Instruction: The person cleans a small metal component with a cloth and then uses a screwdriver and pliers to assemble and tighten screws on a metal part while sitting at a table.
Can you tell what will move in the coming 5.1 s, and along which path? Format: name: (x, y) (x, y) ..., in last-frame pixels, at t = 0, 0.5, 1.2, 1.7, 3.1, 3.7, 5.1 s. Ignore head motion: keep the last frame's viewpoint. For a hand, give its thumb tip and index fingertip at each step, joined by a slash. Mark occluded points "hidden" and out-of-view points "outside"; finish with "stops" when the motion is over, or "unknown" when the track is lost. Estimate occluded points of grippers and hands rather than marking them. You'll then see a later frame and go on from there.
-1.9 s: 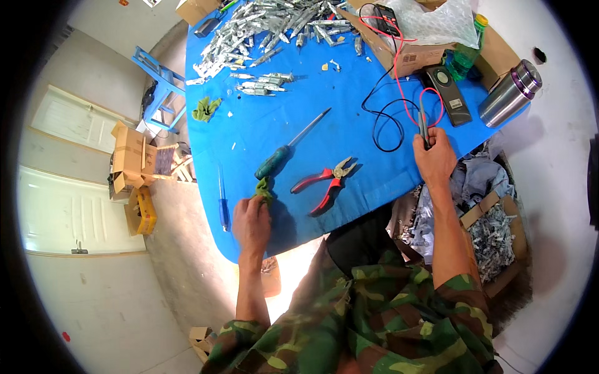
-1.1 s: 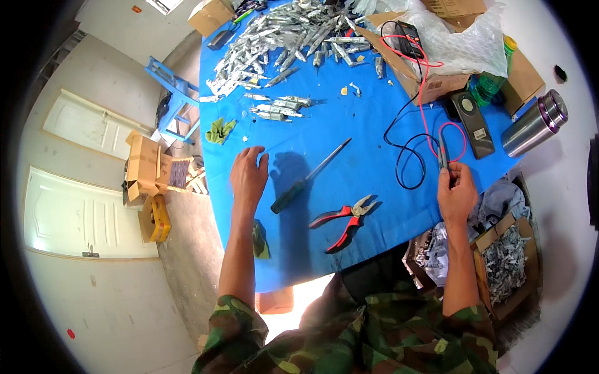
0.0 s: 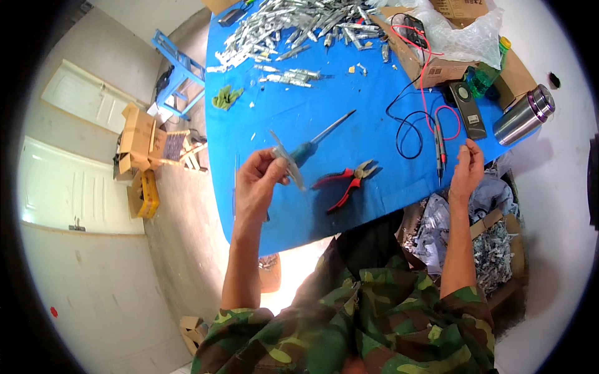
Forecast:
green cleaning cloth: (255, 204) (255, 204) (268, 209) (309, 228) (314, 242) (306, 245) (310, 249)
small silver metal component: (288, 162) (312, 241) (318, 239) (325, 252) hidden (320, 264) hidden
left hand: (280, 159)/(283, 155) (313, 236)/(311, 231) (266, 212)/(259, 202) (307, 227)/(302, 227) (311, 243)/(306, 242) (300, 246)/(294, 241) (308, 254)/(301, 250)
right hand: (464, 148)/(466, 142) (327, 256)/(318, 250) (328, 254)/(319, 247) (324, 256)/(317, 251) (318, 262)/(316, 258) stops

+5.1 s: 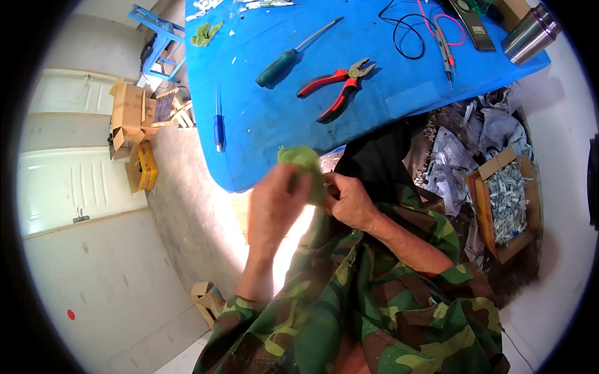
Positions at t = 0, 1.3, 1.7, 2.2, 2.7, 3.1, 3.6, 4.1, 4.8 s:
green cleaning cloth: (305, 168) (282, 158) (307, 167) (319, 178) (278, 160) (295, 153) (241, 139) (247, 105) (247, 105)
small silver metal component: hidden (308, 176) (304, 167) (299, 155) (309, 171) (318, 181) (315, 163) (340, 148) (350, 143)
green-handled screwdriver: (296, 51) (296, 51) (296, 51) (296, 51) (296, 51) (296, 51) (296, 51) (296, 51) (282, 70)
left hand: (303, 176)/(295, 172) (279, 157)/(271, 157) (304, 170)/(295, 169) (315, 185)/(306, 182) (274, 161)/(267, 159) (292, 151)/(283, 152) (235, 134)/(231, 134) (257, 100)/(246, 86) (274, 92)/(268, 86)
right hand: (316, 192)/(316, 185) (318, 195)/(320, 188) (320, 191)/(322, 184) (320, 189)/(320, 181) (318, 192)/(320, 187) (320, 192)/(320, 186) (324, 191)/(324, 183) (341, 180)/(338, 176) (359, 172)/(348, 164)

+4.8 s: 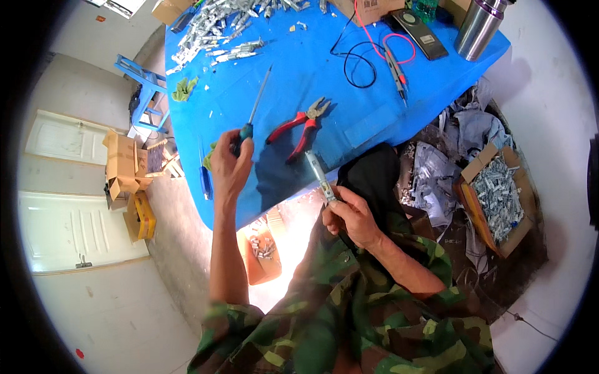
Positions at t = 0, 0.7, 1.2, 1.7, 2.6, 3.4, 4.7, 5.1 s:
green-handled screwdriver: (251, 121) (275, 222) (276, 224) (270, 228) (266, 224) stops
left hand: (248, 141)/(243, 135) (270, 241)/(262, 227) (270, 243)/(263, 229) (261, 249)/(254, 236) (257, 246)/(250, 229) (261, 243)/(255, 226) (260, 242)/(256, 224) (259, 244)/(256, 229)
right hand: (333, 203)/(322, 197) (334, 188)/(319, 189) (332, 190)/(322, 194) (326, 197)/(320, 196) (319, 190)/(322, 194) stops

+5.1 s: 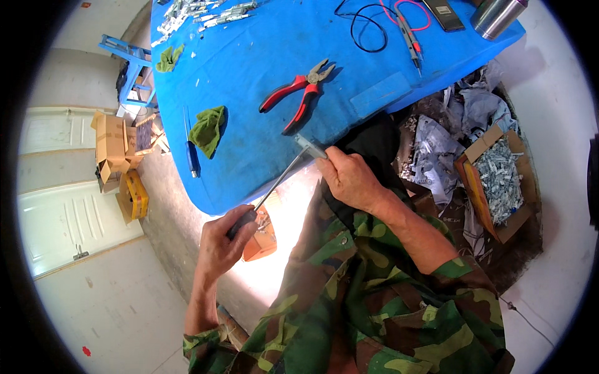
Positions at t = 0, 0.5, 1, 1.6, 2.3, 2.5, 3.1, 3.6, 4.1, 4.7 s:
left hand: (253, 226)/(250, 209) (252, 232)/(247, 210) (253, 230)/(248, 210) (255, 232)/(244, 208) (254, 232)/(254, 213) (250, 232)/(248, 213) (253, 238)/(248, 220) (252, 235)/(253, 221) (248, 234)/(244, 212) (252, 226)/(261, 223)

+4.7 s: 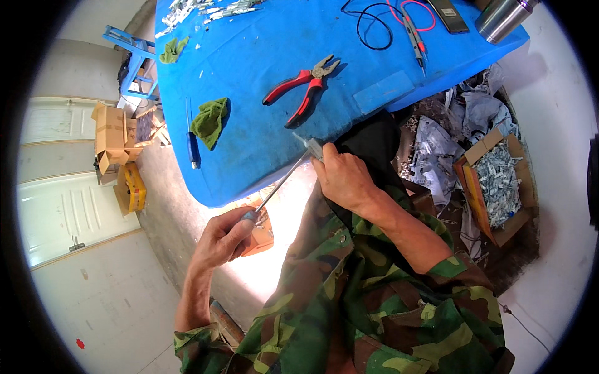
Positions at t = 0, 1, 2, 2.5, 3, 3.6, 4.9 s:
small silver metal component: (314, 149) (317, 148) (319, 147) (319, 148) (318, 150) (322, 150) (333, 153)
green-handled screwdriver: (259, 207) (258, 204) (260, 203) (262, 203) (263, 204) (275, 200) (266, 211)
left hand: (251, 218)/(261, 216) (253, 222)/(249, 206) (253, 217)/(254, 212) (254, 214)/(261, 213) (259, 220)/(257, 213) (267, 210)/(275, 208) (261, 224)/(262, 215)
right hand: (315, 163)/(329, 162) (316, 163)/(330, 161) (318, 162)/(331, 161) (318, 162)/(332, 161) (318, 163)/(331, 163) (318, 164)/(328, 171) (336, 154)/(323, 158)

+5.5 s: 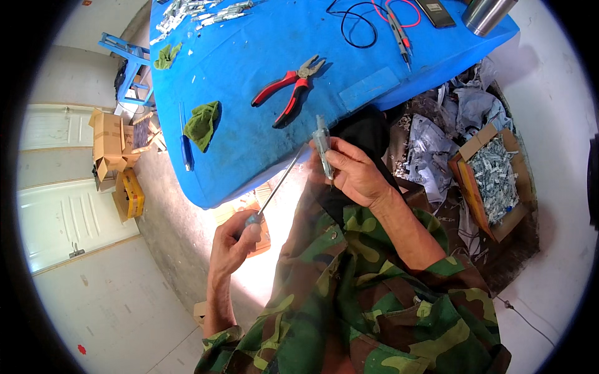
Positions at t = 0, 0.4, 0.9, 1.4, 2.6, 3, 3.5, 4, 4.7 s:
green-handled screwdriver: (262, 209) (263, 213) (265, 215) (264, 215) (279, 214) (280, 222) (274, 220) (269, 218) (277, 226)
left hand: (257, 225)/(257, 214) (257, 229)/(259, 220) (263, 231)/(263, 222) (264, 233)/(260, 221) (274, 231)/(280, 225) (276, 237)/(281, 231) (266, 239)/(272, 231) (268, 240)/(272, 231) (275, 243)/(276, 237)
right hand: (329, 151)/(314, 144) (327, 152)/(323, 139) (324, 154)/(321, 145) (327, 150)/(327, 140) (325, 145)/(329, 143) (328, 143)/(332, 141) (326, 147)/(332, 146) (326, 151)/(332, 151) (329, 148)/(331, 144)

